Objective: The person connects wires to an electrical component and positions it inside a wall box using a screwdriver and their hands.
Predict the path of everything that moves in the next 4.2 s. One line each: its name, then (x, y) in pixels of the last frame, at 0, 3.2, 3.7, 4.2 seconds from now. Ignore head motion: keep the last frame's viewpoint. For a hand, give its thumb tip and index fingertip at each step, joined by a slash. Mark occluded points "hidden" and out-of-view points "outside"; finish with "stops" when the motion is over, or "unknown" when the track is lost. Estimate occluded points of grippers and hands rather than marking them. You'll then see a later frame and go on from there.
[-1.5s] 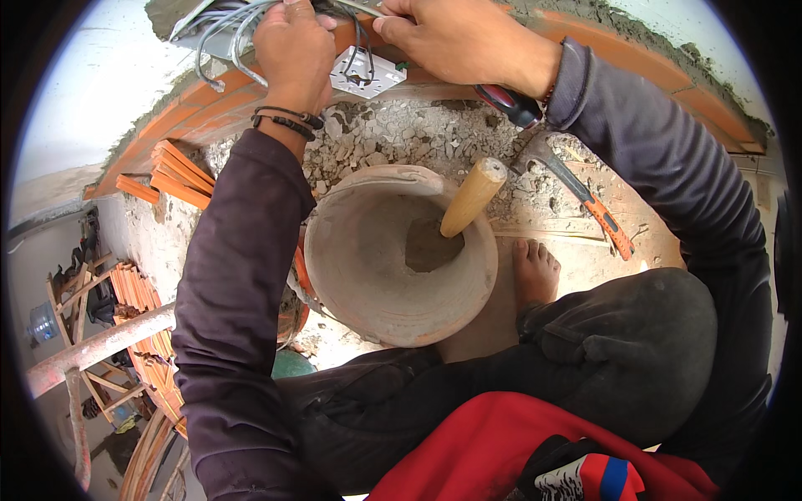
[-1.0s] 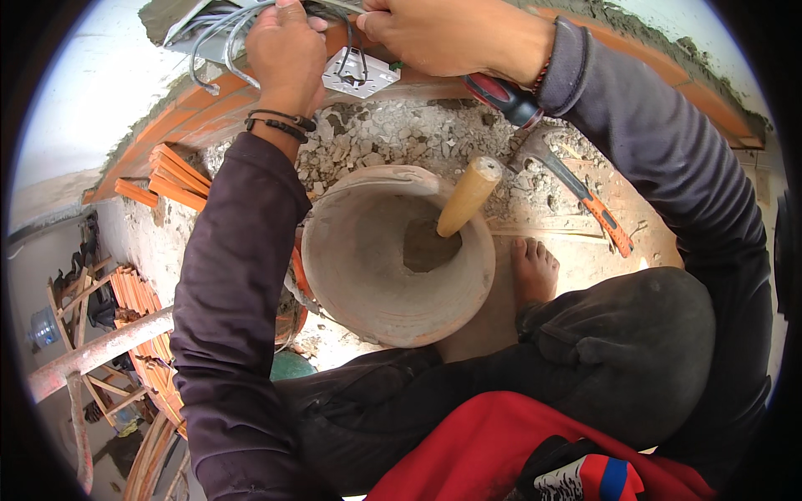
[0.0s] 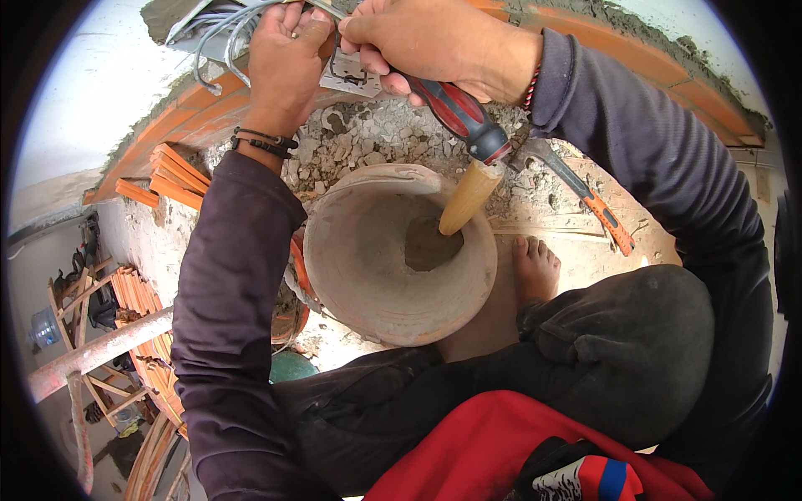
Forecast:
left hand: (310, 17)/(310, 5) outside/(295, 6) (313, 2)/(298, 5) outside/(294, 4)

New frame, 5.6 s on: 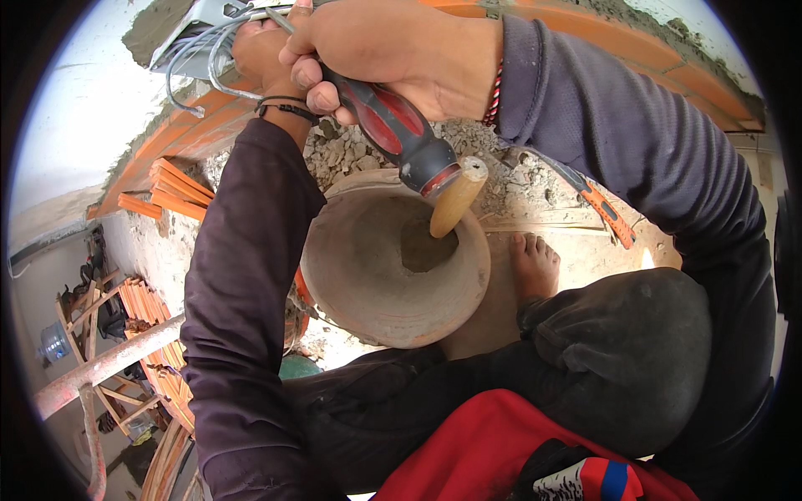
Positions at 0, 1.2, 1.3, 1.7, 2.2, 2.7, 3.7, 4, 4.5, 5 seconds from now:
red and black screwdriver: (382, 118) (458, 114) (457, 108) (447, 97) (514, 139) (556, 216) (513, 221) stops
white cable with connector: (213, 69) (220, 69) (218, 70) (224, 70) (220, 67) (84, 195) (84, 195) (84, 195) (115, 161) (156, 157)
coiled grey cable bundle: (194, 49) (198, 45) (197, 46) (203, 44) (203, 57) (181, 72) (181, 72) (181, 72) (181, 72) (199, 59)
left hand: (268, 6)/(280, 8) outside/(299, 9) (277, 0)/(299, 9) (283, 2)/(303, 8) (288, 17)/(304, 17) (138, 394)/(125, 383) (185, 125)/(151, 83) (292, 137)/(227, 79) (315, 126)/(259, 72) (230, 69)/(186, 32)
right hand: (300, 46)/(282, 57) (404, 40)/(395, 62) (395, 34)/(388, 56) (360, 39)/(366, 63) (432, 83)/(458, 105) (509, 193)/(494, 192) (435, 115)/(450, 116) (271, 42)/(308, 61) (253, 46)/(260, 70) (267, 50)/(289, 77)

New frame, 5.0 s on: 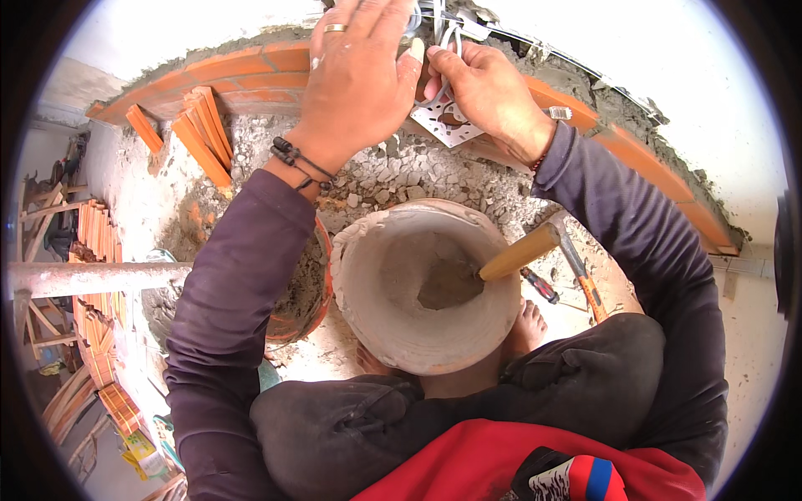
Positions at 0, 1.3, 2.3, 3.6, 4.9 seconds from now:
white cable with connector: (446, 78) (438, 62) (443, 75) (443, 102) (449, 126)
coiled grey cable bundle: (412, 19) outside (398, 19) stops
left hand: (413, 47)/outside (423, 45)/outside (422, 69)/(405, 46) (440, 71)/(447, 75) (433, 68)/(425, 67)
right hand: (430, 53)/(428, 87) (434, 49)/(423, 76) (421, 43)/(420, 76) (499, 63)/(497, 65) (508, 29)/(504, 25)

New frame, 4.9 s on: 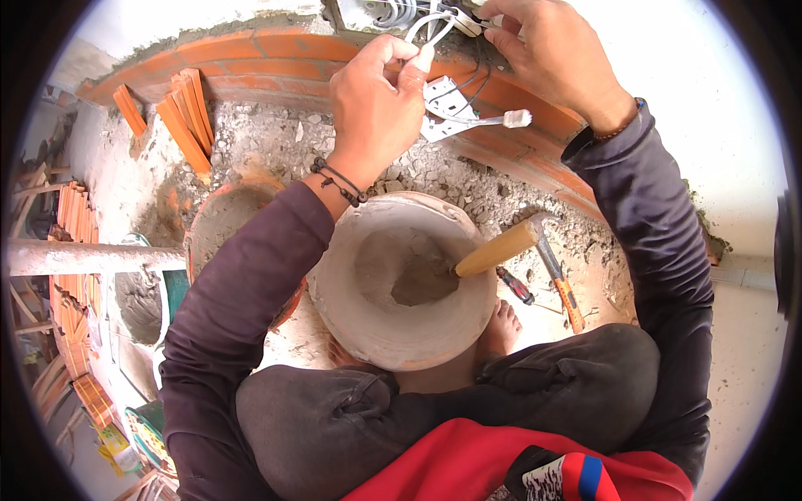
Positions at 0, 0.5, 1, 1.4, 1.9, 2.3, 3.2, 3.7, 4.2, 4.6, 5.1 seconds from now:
white cable with connector: (432, 119) (452, 108) (439, 111) (412, 96) (405, 79) stops
coiled grey cable bundle: (396, 13) (396, 13) (396, 13) (405, 12) (416, 12) (426, 13) (415, 9) (409, 5) hidden hidden hidden
left hand: (420, 61)/(413, 60) (430, 46)/(431, 42) (427, 43)/(426, 41) (395, 23)/(385, 10) (399, 3)/outside (399, 14)/outside (394, 22)/outside (397, 20)/outside outside (412, 2)/(400, 4) (415, 2)/(404, 2)
right hand: (500, 27)/(496, 23) (485, 30)/(460, 22) (457, 15)/(451, 14) (464, 20)/(446, 20) (464, 3)/(440, 1) outside (527, 10)/(501, 2) (528, 12)/(508, 8) (508, 1)/(487, 1) outside outside

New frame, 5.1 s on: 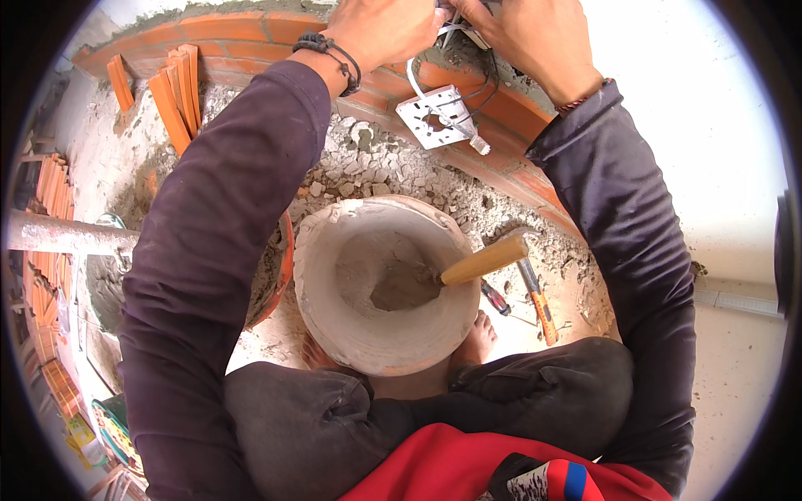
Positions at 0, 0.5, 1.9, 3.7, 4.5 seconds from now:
coiled grey cable bundle: hidden hidden (446, 13) (428, 20) (417, 22)
left hand: (439, 8)/(427, 6) (443, 11)/(428, 12) outside/(400, 2) outside outside
right hand: (468, 1)/(499, 9) outside outside (485, 11)/(485, 14) (477, 15)/(485, 12)

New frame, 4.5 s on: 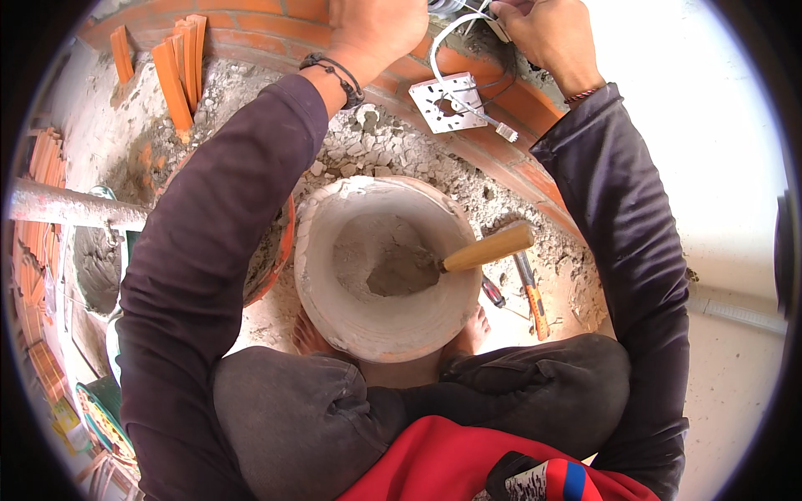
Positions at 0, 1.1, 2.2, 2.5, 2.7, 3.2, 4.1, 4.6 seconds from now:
white cable with connector: (436, 70) (442, 51) (451, 64) (474, 82) (460, 95) (449, 99) (454, 104) (472, 102)
coiled grey cable bundle: (446, 6) outside stops
left hand: outside (427, 32)/(433, 47) (442, 52)/(458, 57) (456, 22)/(452, 27) (451, 26)/(455, 24) (458, 25)/(459, 25) (467, 39)/(472, 29) (478, 40)/(476, 47)
right hand: (503, 8)/(510, 6) (463, 75)/(442, 55) (475, 98)/(468, 103) (520, 71)/(506, 81) (495, 95)/(479, 95) (522, 92)/(519, 69) (506, 23)/(493, 26) (505, 28)/(492, 28)

